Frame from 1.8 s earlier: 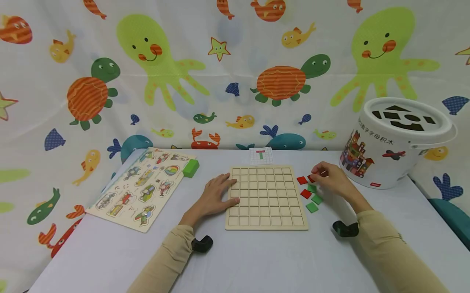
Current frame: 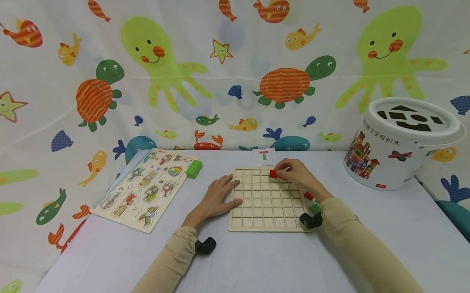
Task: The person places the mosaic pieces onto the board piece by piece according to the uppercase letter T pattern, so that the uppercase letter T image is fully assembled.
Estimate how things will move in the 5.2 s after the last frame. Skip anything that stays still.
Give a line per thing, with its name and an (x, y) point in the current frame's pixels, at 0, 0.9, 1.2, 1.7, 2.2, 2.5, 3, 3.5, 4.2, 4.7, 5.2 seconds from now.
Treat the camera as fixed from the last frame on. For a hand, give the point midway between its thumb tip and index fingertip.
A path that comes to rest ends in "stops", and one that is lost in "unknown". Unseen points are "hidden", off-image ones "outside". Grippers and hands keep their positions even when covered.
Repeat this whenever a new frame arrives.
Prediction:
red square mosaic tile: (273, 173) (258, 177) stops
red square mosaic tile: (309, 196) (309, 196) (309, 196) (309, 196) (309, 196) (309, 196) (309, 196) (309, 196) (310, 196) (310, 196) (308, 186)
right hand: (272, 171) (256, 174) (254, 175) (255, 175) (270, 171) (281, 171) (296, 181) (307, 193) (307, 196) (309, 194) (308, 184)

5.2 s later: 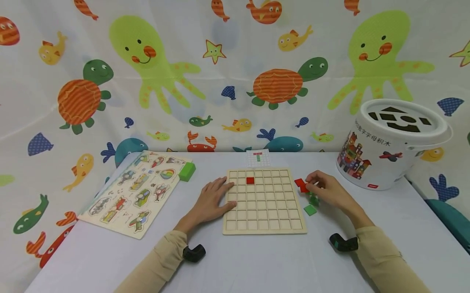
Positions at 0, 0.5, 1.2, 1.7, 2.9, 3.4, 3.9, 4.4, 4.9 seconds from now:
red square mosaic tile: (303, 187) (290, 181) (276, 176) (269, 177) (259, 180) stops
right hand: (302, 185) (289, 178) (275, 174) (268, 176) (258, 178) (260, 178) (280, 175) (296, 181) (299, 180)

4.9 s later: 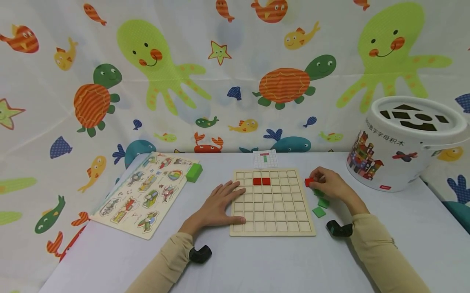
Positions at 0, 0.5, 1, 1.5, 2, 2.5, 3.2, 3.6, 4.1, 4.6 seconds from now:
red square mosaic tile: (309, 182) (309, 177) (300, 176) (289, 176) (278, 178) (275, 181) stops
right hand: (307, 181) (309, 176) (299, 173) (288, 174) (278, 175) (275, 178) (274, 178) (283, 181) (297, 191) (307, 205)

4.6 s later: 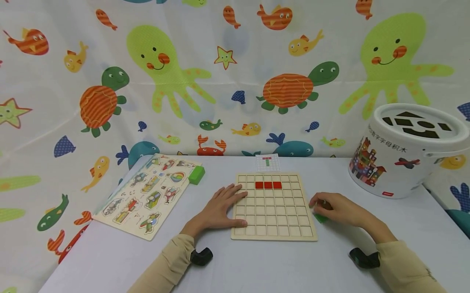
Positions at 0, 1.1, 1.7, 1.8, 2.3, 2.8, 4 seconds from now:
green square mosaic tile: (321, 217) (320, 216) (310, 204) (307, 201) (299, 193) (290, 187) (277, 187)
right hand: (309, 210) (315, 219) (306, 203) (303, 200) (296, 191) (289, 184) (276, 185)

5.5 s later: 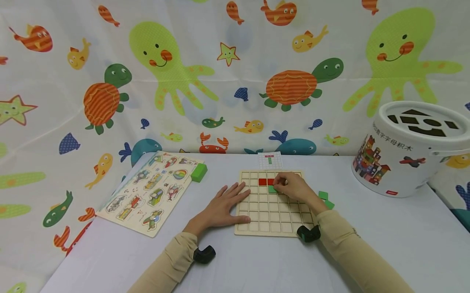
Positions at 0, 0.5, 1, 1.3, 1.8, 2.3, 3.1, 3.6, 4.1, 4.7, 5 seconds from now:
green square mosaic tile: (323, 195) (323, 195) (323, 195) (323, 195) (323, 195) (323, 194) (322, 192) (317, 187) (304, 186) (291, 189) (284, 191)
right hand: (271, 187) (270, 186) (284, 182) (296, 182) (315, 188) (317, 195) (318, 188) (315, 183) (304, 184) (291, 187) (284, 189)

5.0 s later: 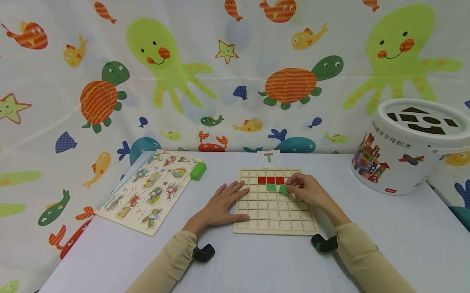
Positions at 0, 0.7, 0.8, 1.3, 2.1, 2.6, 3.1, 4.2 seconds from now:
green square mosaic tile: (283, 190) (276, 193) (275, 193) (272, 195) stops
right hand: (283, 187) (274, 191) (273, 191) (271, 193) (270, 194) (282, 191) (303, 193) (322, 206)

